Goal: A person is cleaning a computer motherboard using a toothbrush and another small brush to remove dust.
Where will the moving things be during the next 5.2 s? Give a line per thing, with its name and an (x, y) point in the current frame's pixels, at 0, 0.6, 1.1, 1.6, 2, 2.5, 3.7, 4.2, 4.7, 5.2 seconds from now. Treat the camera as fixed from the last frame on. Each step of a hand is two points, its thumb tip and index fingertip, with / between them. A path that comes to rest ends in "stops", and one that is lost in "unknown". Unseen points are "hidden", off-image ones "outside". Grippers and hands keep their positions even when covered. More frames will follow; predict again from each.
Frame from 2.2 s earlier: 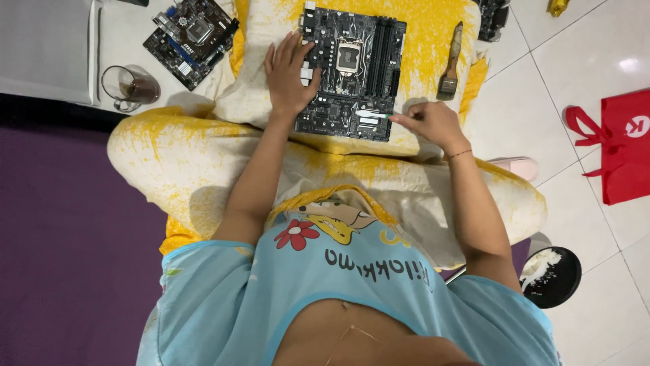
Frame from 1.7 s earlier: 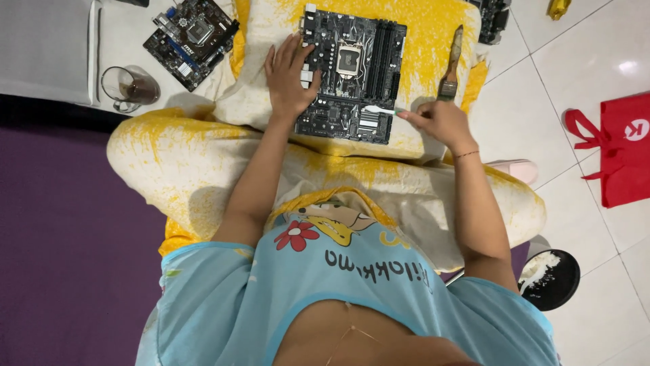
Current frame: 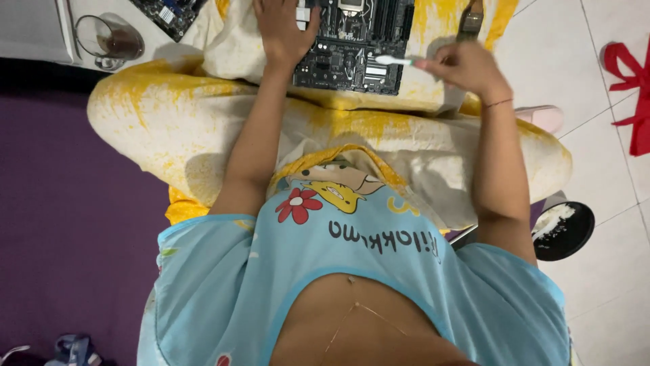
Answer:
right hand: (418, 63)/(437, 82) (404, 69)/(427, 89) (419, 67)/(439, 88) (410, 70)/(423, 83) (411, 68)/(428, 88) (409, 69)/(424, 87) (422, 72)/(434, 82) (419, 64)/(433, 81) stops

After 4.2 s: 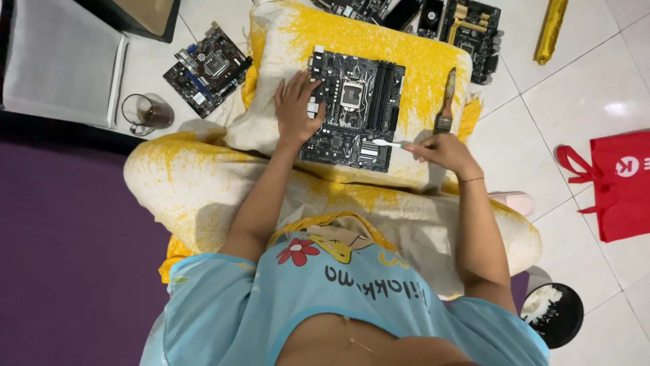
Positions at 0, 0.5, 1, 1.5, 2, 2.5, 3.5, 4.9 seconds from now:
right hand: (404, 147)/(417, 161) (402, 148)/(415, 161) (403, 145)/(415, 159) (403, 142)/(420, 162) (398, 147)/(413, 165) (405, 145)/(419, 165) (401, 151)/(411, 166) (395, 151)/(406, 169)

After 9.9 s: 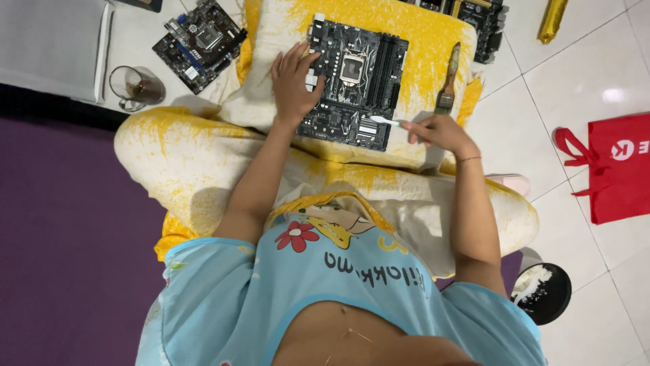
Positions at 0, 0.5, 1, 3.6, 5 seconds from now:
green and white toothbrush: (411, 126) (415, 126) (420, 122) (414, 59) (414, 59)
wooden-handled paintbrush: (450, 79) (450, 79) (450, 79) (356, 63) (334, 41)
left hand: (323, 74)/(320, 53) (324, 75)/(320, 54) (325, 75)/(321, 55) (315, 109)/(313, 60) (316, 107)/(310, 44)
right hand: (404, 126)/(411, 146) (406, 125)/(415, 145) (422, 116)/(431, 133) (370, 47)/(371, 57) (327, 36)/(324, 43)

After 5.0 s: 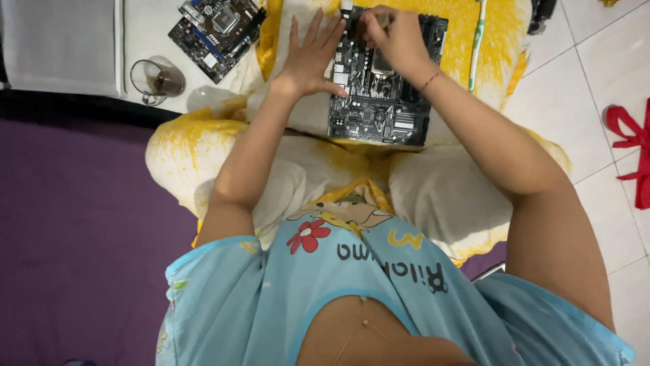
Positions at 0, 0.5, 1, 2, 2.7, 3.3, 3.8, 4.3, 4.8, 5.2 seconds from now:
wooden-handled paintbrush: (374, 22) (375, 16) (380, 11) (366, 24) (370, 41) (362, 64) (370, 68) (377, 62) (372, 69) (370, 76)
right hand: (365, 16)/(360, 24) (370, 9)/(362, 23) (370, 8)/(359, 19) (368, 11)/(365, 37) (357, 36)/(357, 59) (347, 61)/(356, 82) (355, 69)/(351, 85) (367, 57)/(356, 68) (362, 64)/(353, 74) (357, 75)/(347, 85)

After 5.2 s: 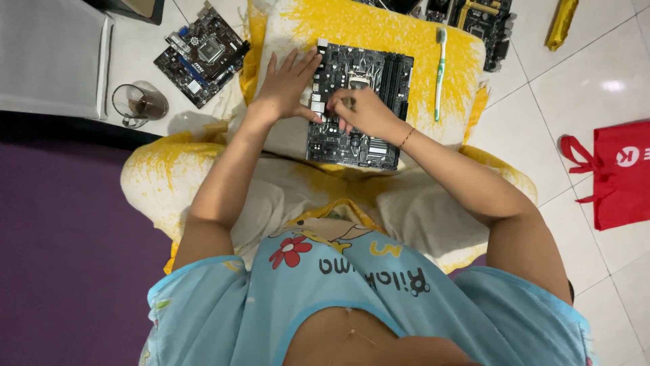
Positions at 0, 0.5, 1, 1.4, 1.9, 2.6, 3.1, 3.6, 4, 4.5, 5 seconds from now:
right hand: (333, 101)/(325, 110) (336, 96)/(327, 106) (337, 93)/(328, 102) (331, 105)/(327, 117) (336, 96)/(327, 108) (331, 109)/(327, 122) (336, 96)/(329, 106) (333, 102)/(328, 112) (337, 96)/(330, 109) (335, 99)/(331, 107) (331, 116)/(329, 129)

